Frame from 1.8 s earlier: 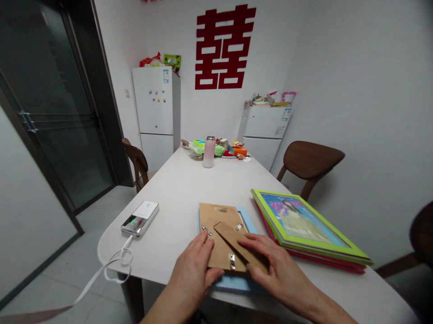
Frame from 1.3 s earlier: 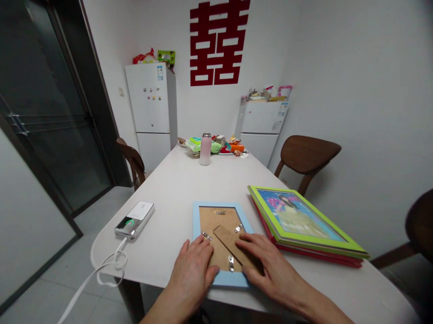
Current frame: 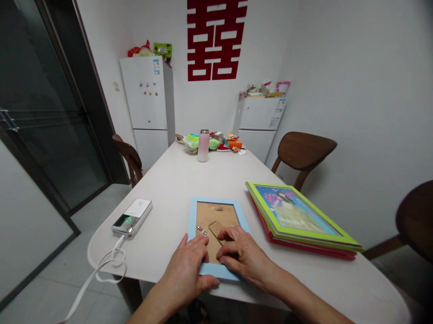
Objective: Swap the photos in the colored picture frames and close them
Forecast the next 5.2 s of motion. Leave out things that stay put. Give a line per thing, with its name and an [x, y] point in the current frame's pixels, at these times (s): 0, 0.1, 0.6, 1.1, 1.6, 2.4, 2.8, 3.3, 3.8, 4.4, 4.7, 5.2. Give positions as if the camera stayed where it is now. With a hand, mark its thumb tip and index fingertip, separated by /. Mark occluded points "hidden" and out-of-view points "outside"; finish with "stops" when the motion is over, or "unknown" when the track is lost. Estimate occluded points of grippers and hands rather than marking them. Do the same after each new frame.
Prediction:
light blue picture frame: [219, 234] [219, 234] [218, 235] [219, 237] [220, 238] [220, 237] [224, 238] [257, 207] [304, 195] [295, 202] [243, 184] [224, 178]
brown backing board with stand: [219, 231] [219, 231] [218, 232] [220, 234] [220, 236] [220, 236] [224, 237] [250, 200] hidden hidden hidden hidden
pink couple photo with cream printed back: hidden hidden hidden hidden hidden hidden hidden hidden [311, 194] [299, 200] [245, 181] [223, 176]
lime green picture frame: [292, 212] [292, 212] [292, 212] [292, 212] [292, 212] [292, 212] [292, 212] [292, 212] [292, 212] [298, 215] [248, 203] [235, 196]
red picture frame: [301, 247] [301, 247] [301, 247] [301, 247] [301, 247] [301, 247] [301, 247] [301, 247] [301, 247] [305, 242] [245, 212] [230, 203]
left hand: [216, 289]/[210, 266] [215, 288]/[209, 265] [215, 288]/[210, 265] [216, 290]/[209, 268] [216, 292]/[210, 268] [214, 291]/[211, 265] [223, 287]/[221, 266] [259, 243]/[245, 231] [291, 214]/[278, 197] [276, 234]/[275, 210] [225, 207]/[226, 192] [203, 188]/[197, 181]
right hand: [222, 257]/[217, 260] [222, 258]/[217, 261] [217, 245]/[212, 248] [202, 229]/[198, 233] [215, 213]/[212, 214] [214, 204]/[212, 207] [234, 206]/[231, 207] [248, 227]/[236, 214] [331, 201]/[324, 189] [322, 210]/[313, 219] [263, 189]/[259, 190] [252, 179]/[255, 172]

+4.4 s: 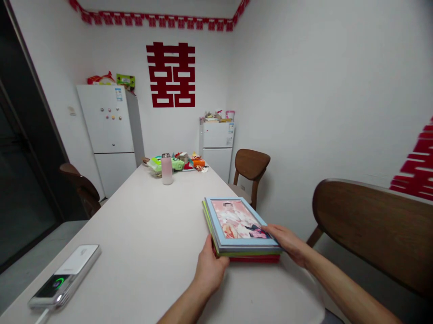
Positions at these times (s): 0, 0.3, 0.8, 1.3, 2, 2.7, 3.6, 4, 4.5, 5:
light blue picture frame: [237, 221] [196, 209] [179, 205] [179, 205] [179, 205] [185, 226] [196, 284] [193, 283] [194, 283] [189, 283]
pink couple photo with cream printed back: [237, 220] [196, 207] [175, 205] [175, 205] [175, 205] [187, 223] hidden hidden hidden hidden
lime green picture frame: [237, 234] [197, 231] [180, 208] stops
red picture frame: [249, 258] [200, 238] [182, 232] stops
left hand: [223, 258]/[222, 232] [182, 237]/[182, 220] [158, 220]/[153, 213] [183, 219]/[170, 176] [149, 201]/[165, 225] [182, 252]/[180, 240] outside/[231, 314] outside/[228, 312] outside/[186, 311] outside
right hand: [257, 224]/[254, 232] [214, 211]/[212, 212] [203, 203]/[207, 195] [189, 211]/[195, 173] [177, 199]/[175, 218] [185, 252]/[188, 222] [226, 277]/[219, 255] [221, 274]/[213, 257] [213, 260]/[207, 258] [199, 322]/outside

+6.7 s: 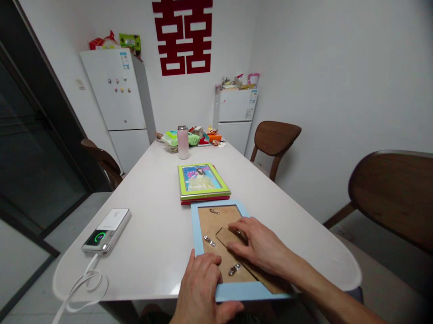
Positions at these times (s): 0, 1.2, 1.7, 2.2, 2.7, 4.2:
light blue picture frame: [228, 244] [237, 244] [253, 250] [241, 242] [236, 246] [234, 245]
brown backing board with stand: [227, 241] hidden [160, 246] stops
pink couple photo with cream printed back: hidden [243, 243] [254, 248] [205, 240] [188, 248] [239, 242]
right hand: [228, 239]/[225, 227] [259, 233]/[256, 217] [273, 225]/[263, 199] [261, 223]/[255, 203] [255, 229]/[251, 217] [248, 217]/[241, 204]

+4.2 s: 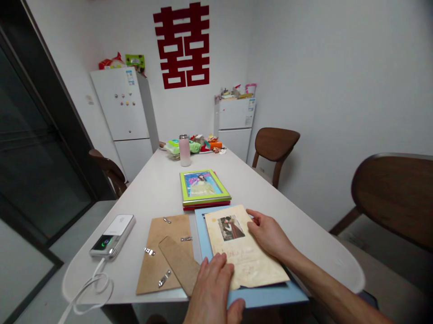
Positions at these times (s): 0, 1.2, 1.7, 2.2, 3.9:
brown backing board with stand: [170, 250] [171, 252] [164, 244] [233, 246] [232, 244]
pink couple photo with cream printed back: [240, 245] [228, 245] [234, 246] hidden hidden
left hand: [237, 303]/[235, 268] [177, 306]/[181, 263] [163, 287]/[159, 251] [231, 289]/[228, 256] [237, 310]/[229, 274]
right hand: [250, 222]/[243, 210] [217, 247]/[212, 233] [191, 276]/[176, 249] [260, 272]/[245, 253] [248, 285]/[241, 285]

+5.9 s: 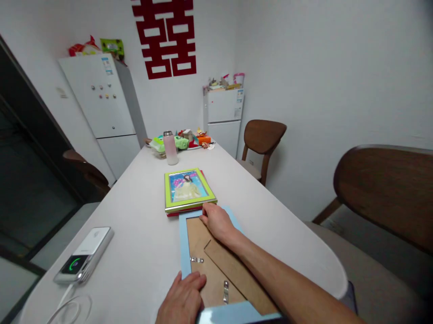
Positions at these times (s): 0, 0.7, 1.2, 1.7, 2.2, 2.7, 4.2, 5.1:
light blue picture frame: [217, 259] [258, 237] [264, 214] [256, 211] stops
brown backing board with stand: [217, 258] [252, 230] hidden hidden hidden hidden hidden hidden
pink couple photo with cream printed back: hidden hidden [264, 212] [256, 210] stops
lime green picture frame: [187, 188] [187, 188] [187, 188] [187, 188] [184, 193] [189, 211] [198, 241] [198, 238]
yellow dress photo with cream printed back: [187, 186] [187, 186] [187, 186] [187, 186] [183, 192] [192, 205] hidden hidden
left hand: [209, 318]/[209, 293] [274, 318]/[257, 294] [250, 244]/[237, 214] [242, 238]/[232, 218] [175, 206]/[177, 204] [184, 250]/[177, 236] [203, 288]/[205, 267] [172, 256]/[170, 234]
right hand: [203, 215]/[203, 215] [259, 255]/[244, 243] [280, 199]/[279, 192] [268, 196]/[265, 191] [190, 217]/[187, 208] [195, 237]/[193, 214] [218, 232]/[215, 231] [175, 235]/[176, 240]

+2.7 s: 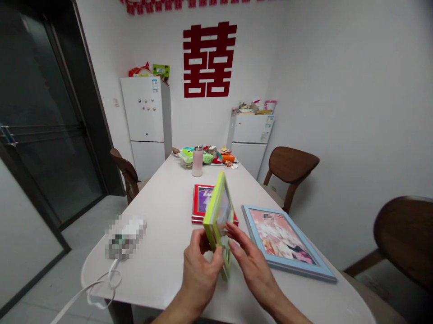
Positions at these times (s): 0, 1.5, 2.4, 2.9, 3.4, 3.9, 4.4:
lime green picture frame: [221, 219] [220, 249] stops
left hand: [220, 246]/[215, 235] [225, 288]/[228, 271] [197, 255]/[196, 236] [196, 255]/[196, 236] [195, 256]/[196, 237] [198, 257]/[200, 237] [198, 257]/[196, 236]
right hand: [230, 239]/[226, 222] [240, 245]/[237, 244] [201, 238]/[201, 243] [224, 274]/[217, 275] [219, 272]/[216, 274] [213, 223]/[213, 223] [222, 257]/[220, 244]

